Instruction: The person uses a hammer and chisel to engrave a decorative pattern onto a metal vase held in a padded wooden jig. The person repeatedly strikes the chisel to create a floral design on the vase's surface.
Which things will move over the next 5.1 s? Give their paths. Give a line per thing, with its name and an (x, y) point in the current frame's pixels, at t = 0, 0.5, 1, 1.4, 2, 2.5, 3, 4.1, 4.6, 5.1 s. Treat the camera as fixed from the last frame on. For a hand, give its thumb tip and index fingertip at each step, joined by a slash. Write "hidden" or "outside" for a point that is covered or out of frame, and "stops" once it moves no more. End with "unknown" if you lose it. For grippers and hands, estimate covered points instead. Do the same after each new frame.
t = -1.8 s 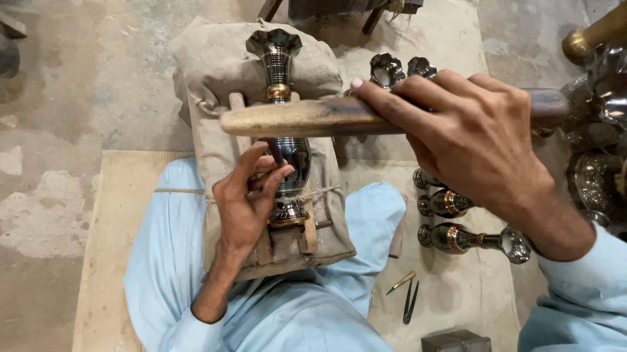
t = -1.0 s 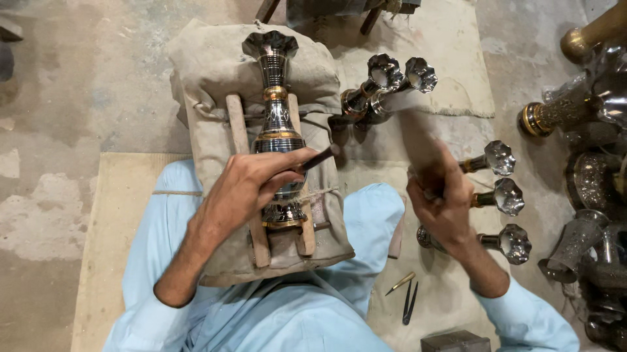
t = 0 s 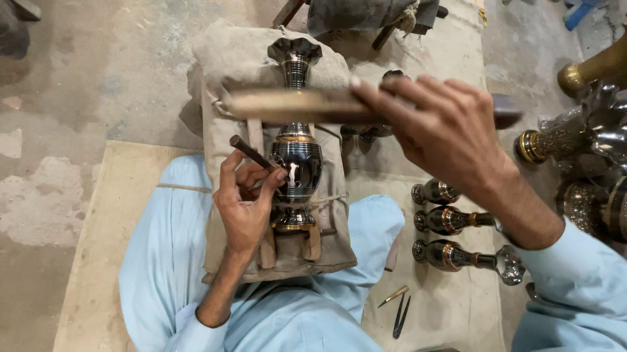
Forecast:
long wooden mallet stick: (372, 108) (352, 87) (368, 95) (391, 126) (432, 157) (399, 161) (394, 127) (339, 92) (390, 95) (388, 159)
small dark metal chisel: (256, 156) (256, 158) (263, 154) (285, 161) (323, 172) (310, 167) (297, 161) (251, 167) (255, 161) (324, 158)
left hand: (280, 172)/(249, 146) (277, 171)/(251, 147) (281, 171)/(257, 144) (292, 177)/(279, 148) (299, 185)/(322, 160) (298, 183)/(311, 151) (290, 179)/(290, 151) (274, 180)/(250, 160) (276, 175)/(254, 154) (307, 177)/(326, 147)
right hand: (394, 120)/(362, 87) (337, 92)/(284, 65) (371, 97)/(319, 63) (405, 134)/(376, 98) (425, 176)/(438, 141) (428, 170)/(422, 137) (411, 127)/(384, 100) (332, 91)/(273, 73) (380, 103)/(334, 74) (417, 179)/(397, 139)

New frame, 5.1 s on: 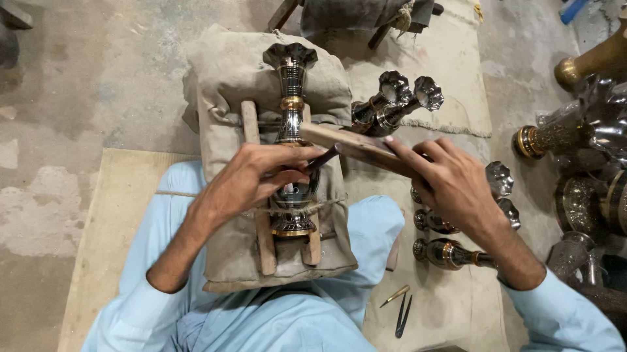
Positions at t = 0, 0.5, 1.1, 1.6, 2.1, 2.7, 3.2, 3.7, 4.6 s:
long wooden mallet stick: (387, 158) (402, 166) (408, 95) (337, 80) (375, 97) (301, 84) (291, 80) (336, 98) (387, 147)
small dark metal chisel: (321, 160) (323, 169) (297, 151) (267, 151) (262, 153) (252, 159) (260, 156) (277, 153) (284, 142)
left hand: (305, 180)/(324, 149) (295, 185)/(326, 156) (291, 174)/(290, 139) (280, 172)/(261, 147) (279, 169)/(258, 145) (278, 173)/(249, 152) (281, 173)/(254, 150) (286, 173)/(269, 143) (287, 162)/(284, 129)
right hand: (416, 177)/(395, 137) (423, 176)/(424, 140) (411, 137)/(407, 90) (378, 97)/(339, 51) (395, 105)/(355, 76) (334, 79)/(281, 47) (352, 103)/(313, 45) (380, 107)/(349, 71) (414, 177)/(404, 144)

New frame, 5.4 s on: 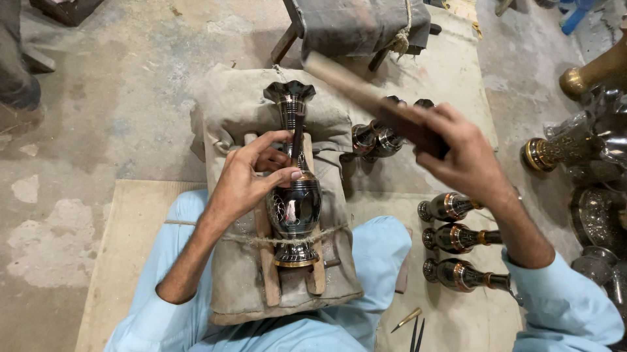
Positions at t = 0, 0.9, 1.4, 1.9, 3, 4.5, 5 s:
long wooden mallet stick: (397, 115) (393, 139) (397, 145) (407, 161) (403, 139) (288, 36) (336, 70)
small dark metal chisel: (297, 143) (305, 149) (308, 154) (316, 161) (307, 155) (244, 155) (261, 149)
left hand: (297, 173)/(292, 135) (298, 178)/(300, 140) (290, 178)/(305, 140) (300, 187)/(314, 150) (294, 178)/(307, 143) (273, 173)/(245, 154) (279, 174)/(260, 147)
right hand: (419, 155)/(404, 106) (419, 167)/(398, 115) (422, 177)/(408, 126) (419, 185)/(420, 140) (420, 169)/(415, 126) (316, 51)/(267, 35) (369, 75)/(318, 53)

